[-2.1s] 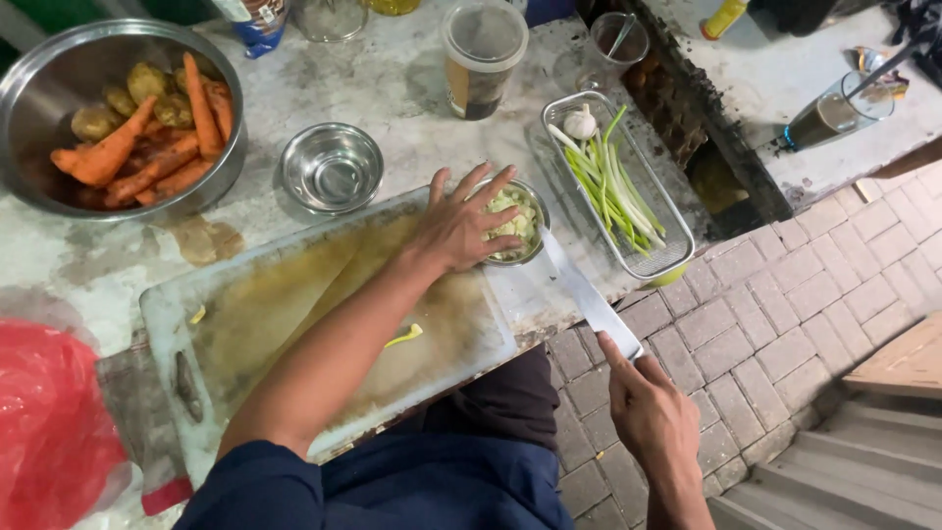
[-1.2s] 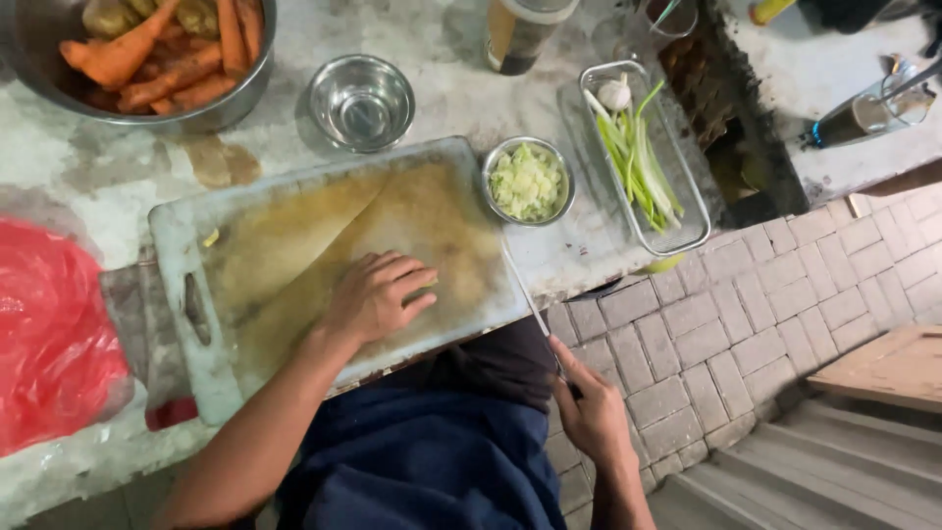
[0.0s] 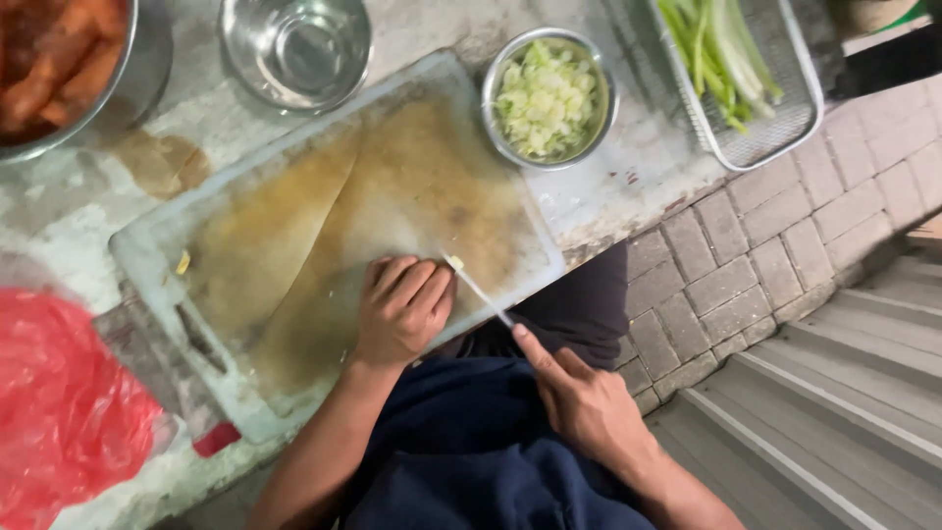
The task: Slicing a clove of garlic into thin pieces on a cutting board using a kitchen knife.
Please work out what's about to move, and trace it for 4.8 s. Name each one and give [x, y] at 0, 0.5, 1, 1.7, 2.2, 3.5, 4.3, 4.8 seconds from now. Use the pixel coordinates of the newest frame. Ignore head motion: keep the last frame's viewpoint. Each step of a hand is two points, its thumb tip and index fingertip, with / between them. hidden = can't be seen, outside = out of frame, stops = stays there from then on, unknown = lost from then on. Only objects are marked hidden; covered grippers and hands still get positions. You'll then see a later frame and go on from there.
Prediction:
kitchen knife with black handle: [500, 314] [499, 310] [480, 287] [502, 309] [505, 316] [493, 296] [502, 313] [475, 283]
right hand: [539, 381]/[520, 332] [551, 383]/[522, 330] [529, 348]/[496, 301] [548, 379]/[524, 324] [556, 387]/[533, 335] [546, 359]/[515, 309] [554, 385]/[528, 329] [531, 342]/[494, 291]

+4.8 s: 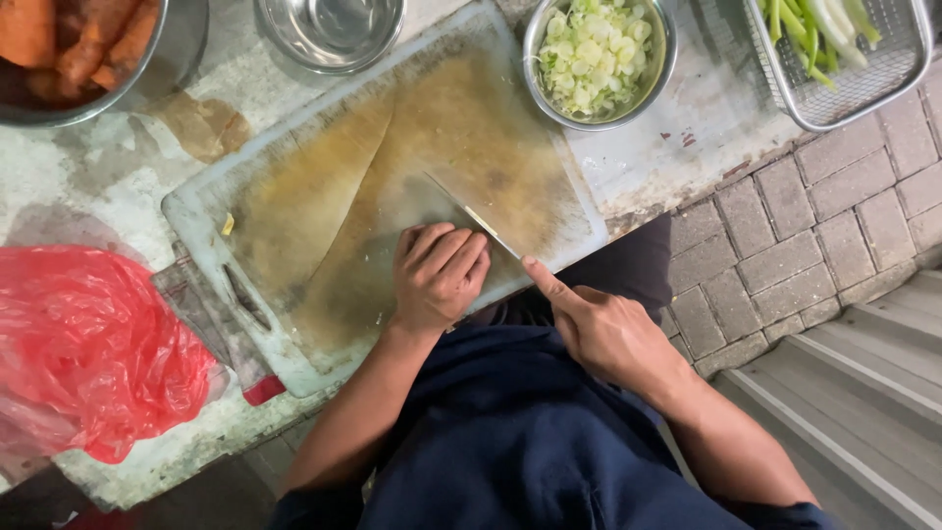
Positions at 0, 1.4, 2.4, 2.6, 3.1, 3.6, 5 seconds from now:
kitchen knife with black handle: [509, 250] [521, 264] [544, 286] [542, 284] [511, 257] [523, 262] [517, 245]
left hand: [476, 236]/[484, 241] [481, 239]/[485, 239] [474, 238]/[481, 242] [471, 232]/[476, 245] [468, 238]/[477, 243] [468, 236]/[471, 247] [456, 241]/[463, 246]
right hand: [566, 312]/[529, 259] [576, 326]/[539, 275] [602, 357]/[569, 299] [594, 359]/[566, 302] [568, 320]/[531, 267] [578, 323]/[546, 269] [570, 305]/[534, 253]

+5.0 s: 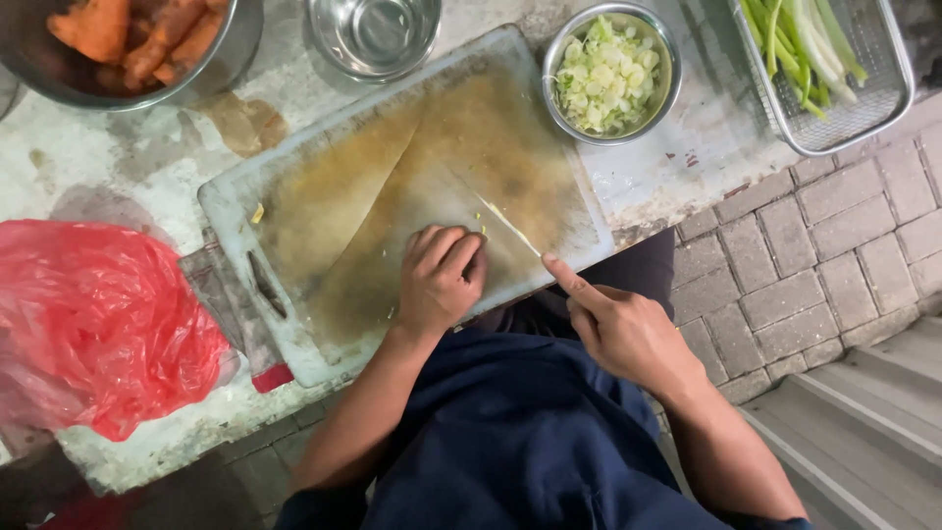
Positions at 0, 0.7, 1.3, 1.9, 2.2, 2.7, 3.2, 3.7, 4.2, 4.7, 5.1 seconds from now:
kitchen knife with black handle: [531, 246] [681, 190] [745, 221] [622, 272] [582, 303] [543, 313] [615, 273] [682, 296] [614, 284] [599, 300] [584, 296]
short green onion stalk: [483, 231] [416, 238] [416, 238] [416, 238] hidden hidden hidden hidden hidden hidden hidden
left hand: [474, 239]/[480, 244] [672, 217]/[700, 157] [643, 112]/[642, 50] [437, 160]/[432, 152] [473, 246]/[464, 229] [483, 222]/[481, 229] [581, 141]/[586, 138] [585, 64]/[599, 70] [440, 221]/[424, 193] [498, 231]/[504, 222] [489, 227]/[491, 221]
right hand: [579, 306]/[547, 254] [681, 256]/[699, 221] [752, 298]/[768, 271] [648, 333]/[647, 289] [612, 335]/[597, 279] [565, 335]/[556, 287] [634, 313]/[633, 246] [696, 341]/[708, 280] [625, 324]/[627, 262] [608, 341]/[613, 272] [596, 337]/[598, 269]

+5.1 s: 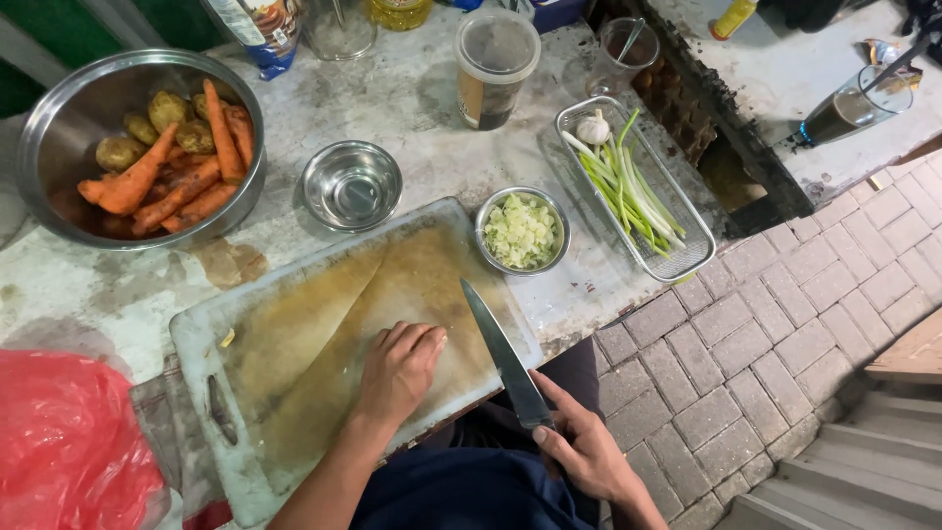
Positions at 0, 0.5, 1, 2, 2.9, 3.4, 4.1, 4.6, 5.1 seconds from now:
kitchen knife with black handle: [523, 393] [515, 389] [507, 377] [482, 343] [448, 325] [442, 321] [430, 307] [429, 307] [447, 328]
right hand: [536, 428]/[532, 370] [527, 423]/[527, 366] [526, 414]/[520, 362] [508, 383]/[489, 335] [482, 367]/[458, 330] [478, 363]/[450, 322] [466, 352]/[444, 313] [468, 354]/[442, 312] [480, 380]/[459, 335]

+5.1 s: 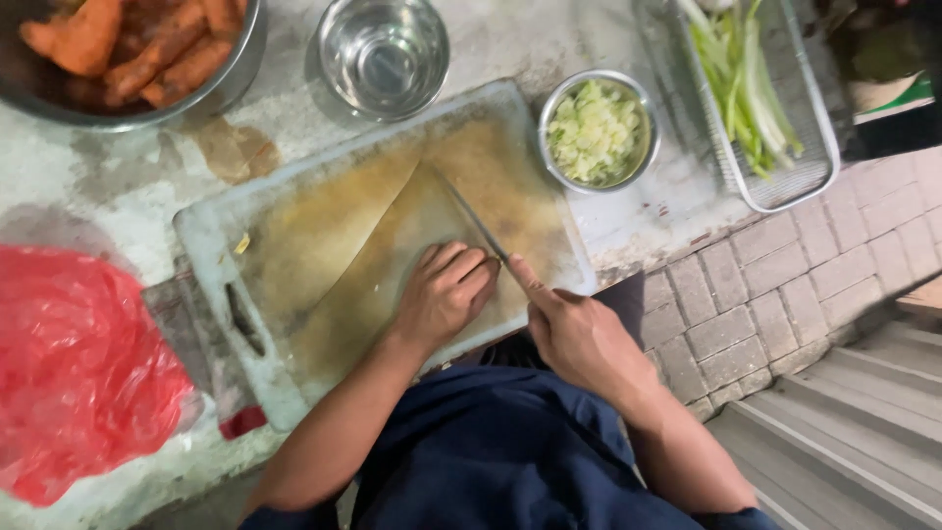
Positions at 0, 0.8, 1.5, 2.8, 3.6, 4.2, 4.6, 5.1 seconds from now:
kitchen knife with black handle: [499, 252] [504, 257] [493, 245] [511, 265] [496, 247] [489, 242] [504, 261] [511, 271]
left hand: [504, 274]/[492, 273] [500, 264]/[490, 273] [500, 270]/[483, 281] [483, 263]/[489, 272] [493, 269]/[488, 277] stops
right hand: [534, 314]/[512, 260] [543, 323]/[520, 265] [532, 308]/[509, 250] [542, 330]/[524, 268] [531, 308]/[508, 250] [522, 289]/[495, 238] [540, 312]/[515, 258] [544, 325]/[524, 268]

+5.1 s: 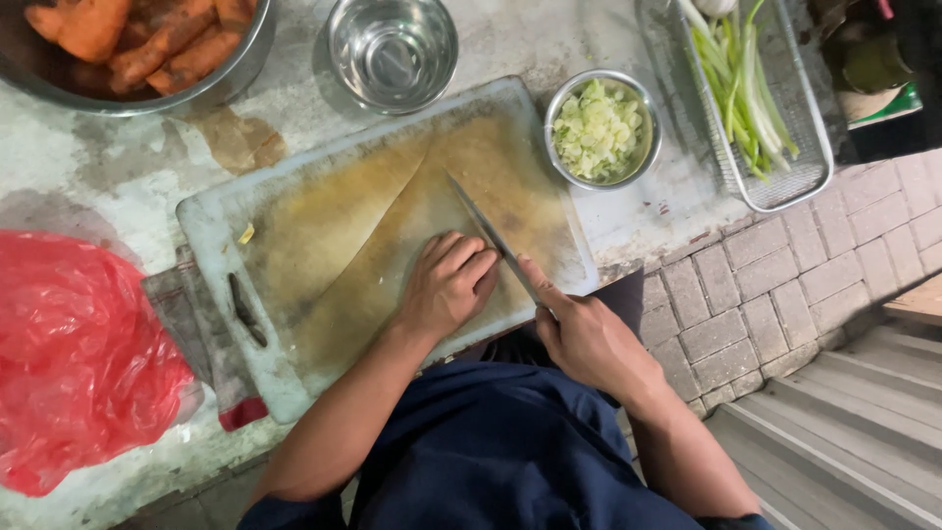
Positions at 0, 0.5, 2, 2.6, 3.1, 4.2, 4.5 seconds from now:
kitchen knife with black handle: [514, 265] [490, 234] [508, 257] [501, 253] [487, 232] [509, 266] [504, 260]
right hand: [545, 318]/[526, 262] [525, 295]/[505, 239] [547, 323]/[527, 260] [537, 314]/[517, 250] [519, 288]/[498, 229] [546, 321]/[523, 258] [544, 320]/[516, 257]

